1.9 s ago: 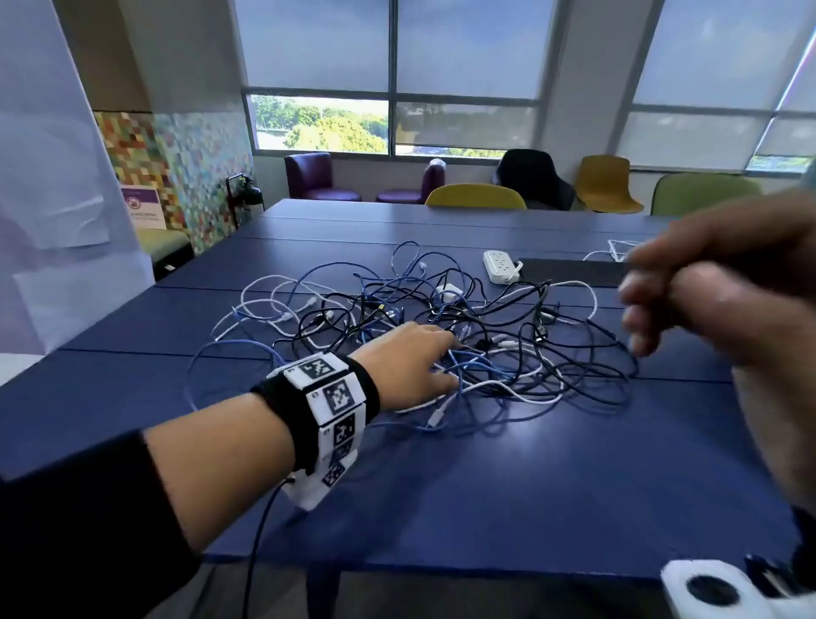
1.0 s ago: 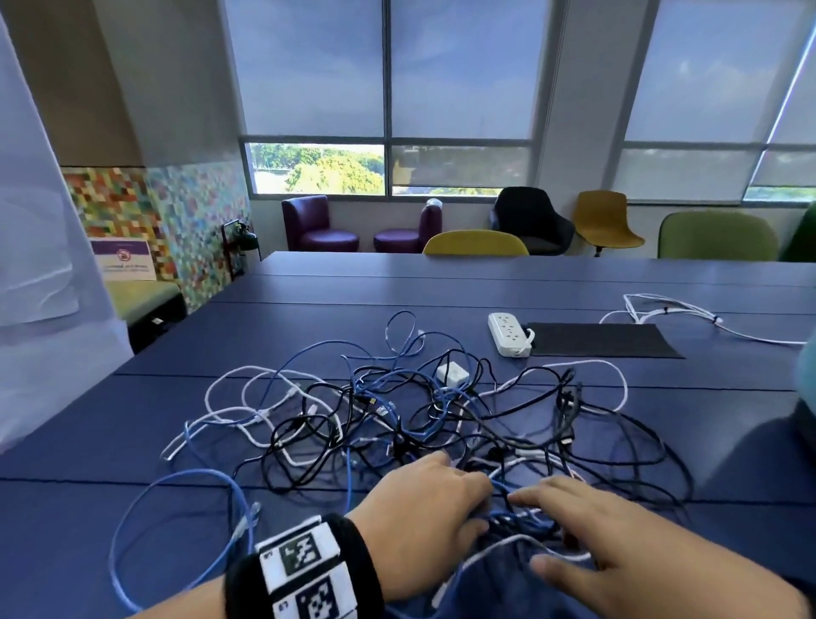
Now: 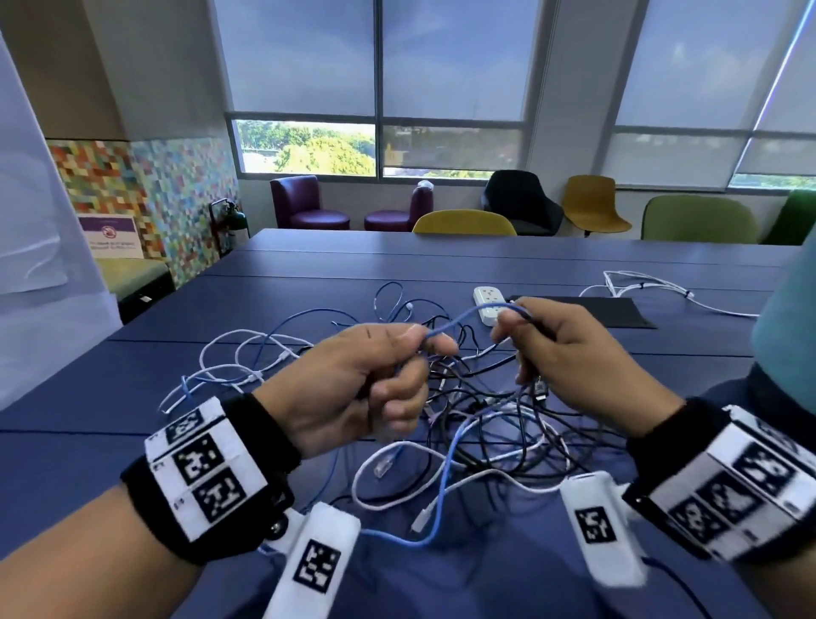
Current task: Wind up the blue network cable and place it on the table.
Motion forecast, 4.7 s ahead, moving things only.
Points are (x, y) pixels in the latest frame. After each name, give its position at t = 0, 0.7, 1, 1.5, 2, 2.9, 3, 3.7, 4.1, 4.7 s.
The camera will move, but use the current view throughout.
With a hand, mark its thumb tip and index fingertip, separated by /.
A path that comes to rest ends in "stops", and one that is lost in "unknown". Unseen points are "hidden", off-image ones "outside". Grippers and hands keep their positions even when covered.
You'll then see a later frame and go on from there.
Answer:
blue network cable: (436, 510) (396, 380) (384, 403) (456, 345) (420, 331) (409, 351) (422, 364) (392, 352) (352, 367) (396, 382)
left hand: (428, 332)/(463, 348) (347, 278)/(364, 252) (382, 345)/(408, 310) (401, 345)/(422, 379) (363, 312)/(404, 315) (405, 357)/(411, 397) (413, 366)/(434, 382) (348, 331)/(397, 330) (360, 339)/(369, 333) (414, 398)/(410, 410)
right hand: (500, 313)/(495, 341) (403, 427)/(400, 441) (394, 412)/(404, 442) (413, 342)/(446, 355) (438, 357)/(421, 364) (401, 385)/(411, 400) (412, 369)/(404, 377) (410, 396)/(387, 402) (377, 453)/(395, 476) (428, 366)/(416, 369)

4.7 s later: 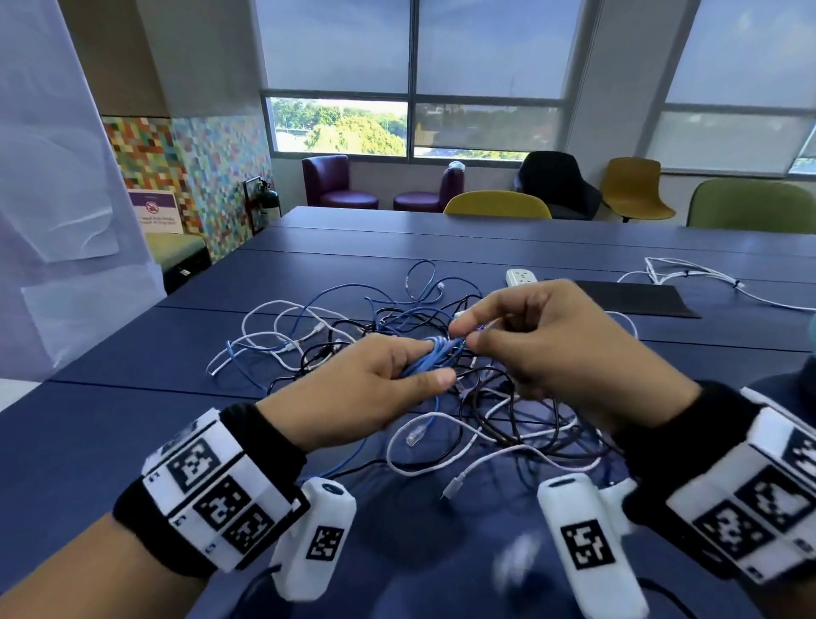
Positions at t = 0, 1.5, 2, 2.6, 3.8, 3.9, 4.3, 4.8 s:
blue network cable: (433, 354) (375, 349) (414, 351) (419, 360) (428, 327) (428, 330) (431, 341) (425, 337)
left hand: (454, 368)/(448, 380) (384, 302)/(400, 296) (435, 360)/(436, 362) (424, 347)/(463, 374) (417, 289)/(426, 313) (420, 288)/(426, 318) (415, 298)/(412, 309) (418, 285)/(420, 309)
right hand: (470, 337)/(458, 340) (413, 458)/(410, 457) (440, 413)/(452, 436) (448, 326)/(428, 343) (445, 312)/(440, 301) (447, 318)/(452, 325) (430, 351)/(433, 325) (442, 341)/(421, 300)

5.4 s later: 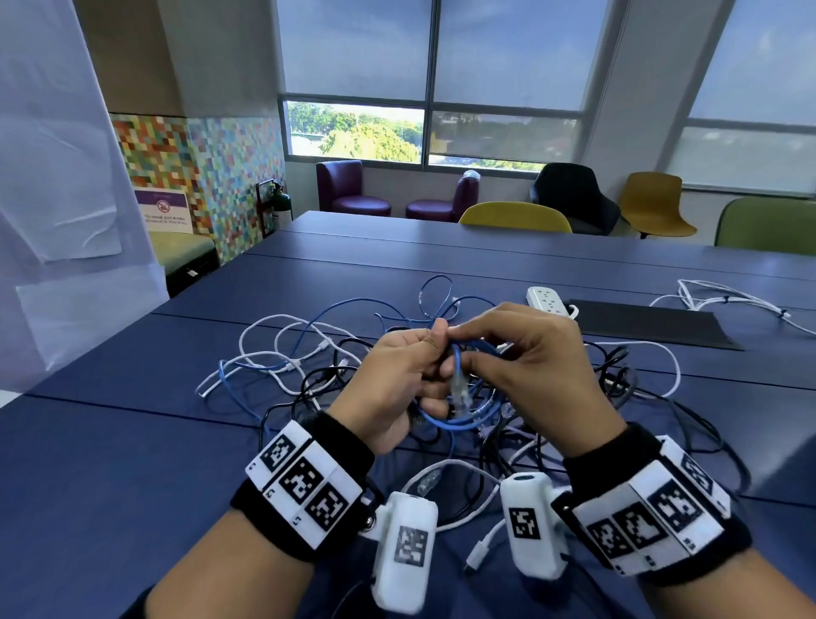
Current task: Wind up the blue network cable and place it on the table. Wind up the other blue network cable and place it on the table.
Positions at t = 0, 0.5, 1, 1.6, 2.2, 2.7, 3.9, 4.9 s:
blue network cable: (459, 383) (447, 361) (437, 349) (436, 344) (448, 341) (454, 336) (441, 327) (79, 458)
blue network cable: (351, 301) (351, 301) (351, 301) (351, 301) (351, 301) (351, 301) (351, 301) (309, 315)
left hand: (446, 320)/(458, 358) (427, 308)/(432, 339) (408, 304)/(415, 331) (463, 331)/(436, 315) (426, 333)/(438, 331) (437, 337)/(445, 339) (419, 318)/(413, 316) (53, 463)/(30, 465)
right hand: (449, 351)/(449, 336) (437, 360)/(459, 365) (498, 290)/(504, 315) (481, 312)/(460, 330) (468, 357)/(454, 347) (470, 328)/(465, 339) (452, 349)/(456, 324) (222, 408)/(247, 409)

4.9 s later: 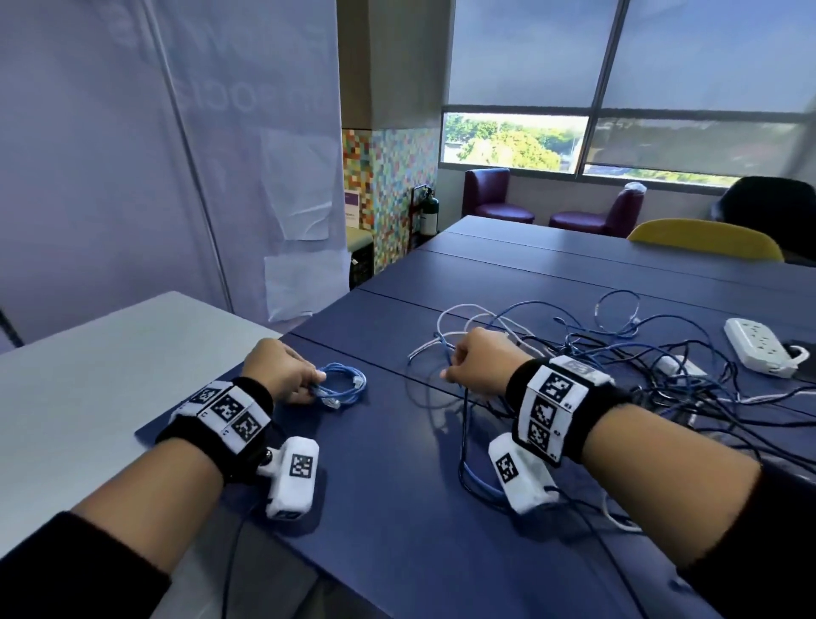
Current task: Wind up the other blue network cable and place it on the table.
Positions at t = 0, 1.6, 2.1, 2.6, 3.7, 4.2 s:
blue network cable: (529, 306) outside outside (803, 302) outside outside
left hand: (323, 383)/(313, 380) (620, 252)/(594, 262) (516, 247)/(507, 259) (647, 146)/(664, 153) (672, 298)/(657, 311) (601, 306)/(606, 313)
right hand: (441, 371)/(457, 376) outside outside outside outside outside

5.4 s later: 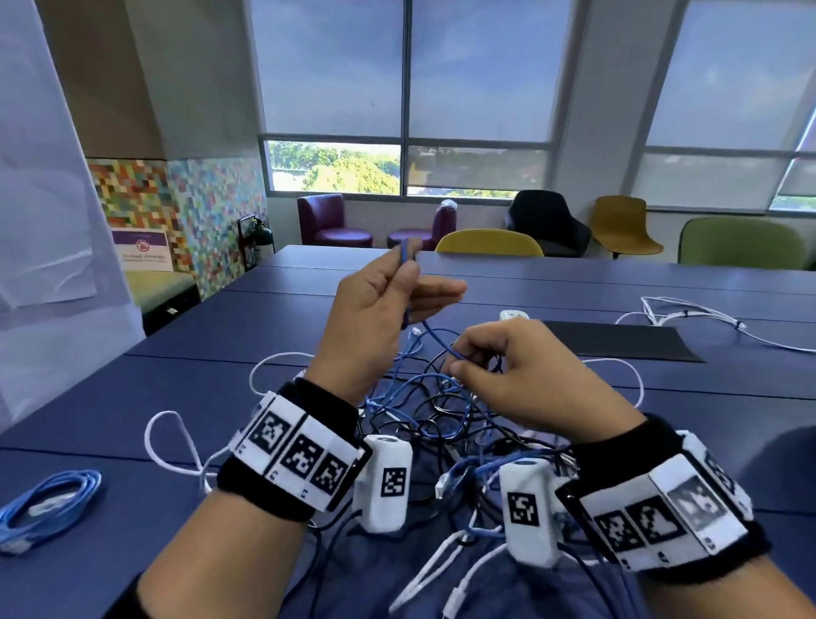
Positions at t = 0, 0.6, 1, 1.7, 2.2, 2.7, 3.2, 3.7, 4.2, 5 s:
blue network cable: (433, 336) (458, 315) (418, 276) (446, 334) (460, 301) (399, 314) (436, 312) (429, 394) (325, 386) (333, 406)
left hand: (410, 263)/(432, 242) (455, 292)/(482, 334) (371, 229)/(409, 224) (443, 327)/(442, 343) (442, 288)/(481, 301) (393, 263)/(413, 267) (452, 327)/(442, 345) (428, 410)/(410, 428) (275, 352)/(327, 329) (313, 354)/(326, 329)
right hand: (447, 362)/(463, 381) (471, 305)/(463, 305) (461, 326)/(435, 308) (463, 336)/(485, 355) (493, 300)/(475, 282) (437, 376)/(434, 383) (494, 372)/(447, 388) (520, 363)/(491, 361) (479, 398)/(453, 393) (432, 519)/(436, 545)

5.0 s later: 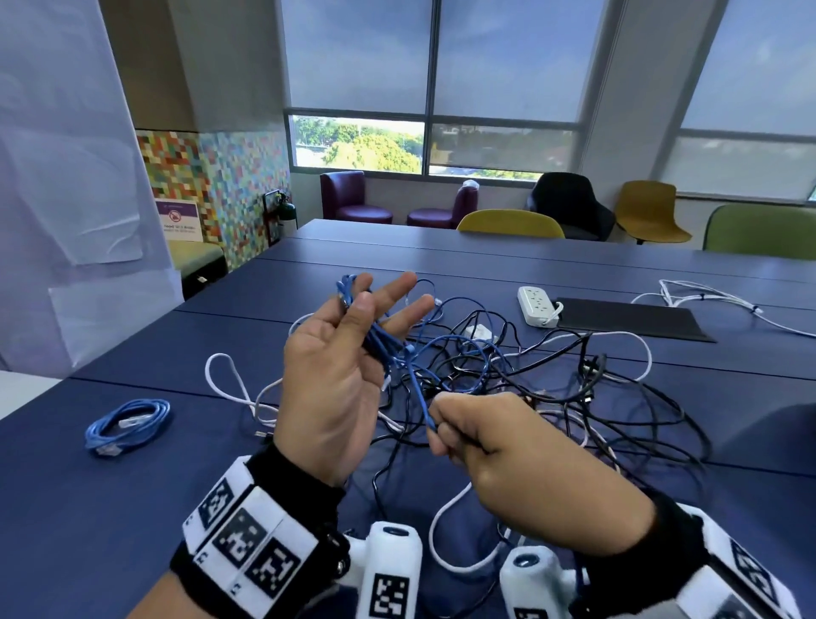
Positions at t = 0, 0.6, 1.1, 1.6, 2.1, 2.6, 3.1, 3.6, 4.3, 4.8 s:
blue network cable: (380, 338) (403, 325) (428, 368) (447, 395) (413, 370) (369, 329) (384, 331) (423, 343) (430, 379) (400, 344)
left hand: (367, 293)/(375, 276) (436, 338)/(441, 337) (467, 413)/(466, 402) (453, 415)/(441, 438) (391, 327)/(421, 326) (330, 297)/(368, 269) (394, 314)/(400, 293) (455, 355)/(445, 360) (424, 352)/(446, 376) (363, 303)/(387, 304)
right hand: (456, 435)/(460, 451) (471, 379)/(481, 380) (475, 346)/(490, 364) (480, 393)/(490, 396) (458, 381)/(472, 373) (439, 423)/(452, 439) (376, 470)/(408, 524) (420, 397)/(409, 462) (474, 344)/(453, 299) (465, 357)/(455, 361)

